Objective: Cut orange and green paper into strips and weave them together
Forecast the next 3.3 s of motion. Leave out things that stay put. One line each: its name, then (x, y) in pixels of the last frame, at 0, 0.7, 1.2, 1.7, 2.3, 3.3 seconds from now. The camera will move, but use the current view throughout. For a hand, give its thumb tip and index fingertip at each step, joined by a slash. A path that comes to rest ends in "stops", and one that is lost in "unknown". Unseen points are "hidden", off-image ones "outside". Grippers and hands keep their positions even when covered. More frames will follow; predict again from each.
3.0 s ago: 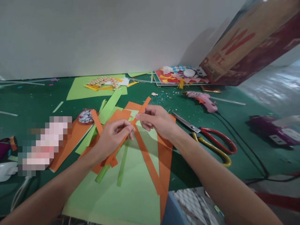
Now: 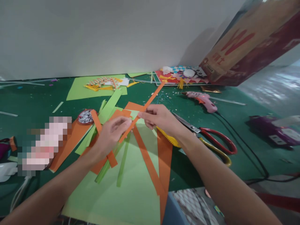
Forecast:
narrow folded orange paper strip: (144, 109) (138, 121) (131, 133) (125, 142) (117, 154) (113, 134)
left hand: (131, 121)/(132, 126) (135, 130)/(128, 138) (136, 131)/(129, 140) (136, 132)/(132, 144) (136, 130)/(130, 145) (124, 113)/(126, 115)
right hand: (134, 113)/(148, 121) (137, 121)/(148, 126) (137, 124)/(139, 126) (137, 124)/(138, 126) (139, 123)/(140, 125) (130, 130)/(131, 124)

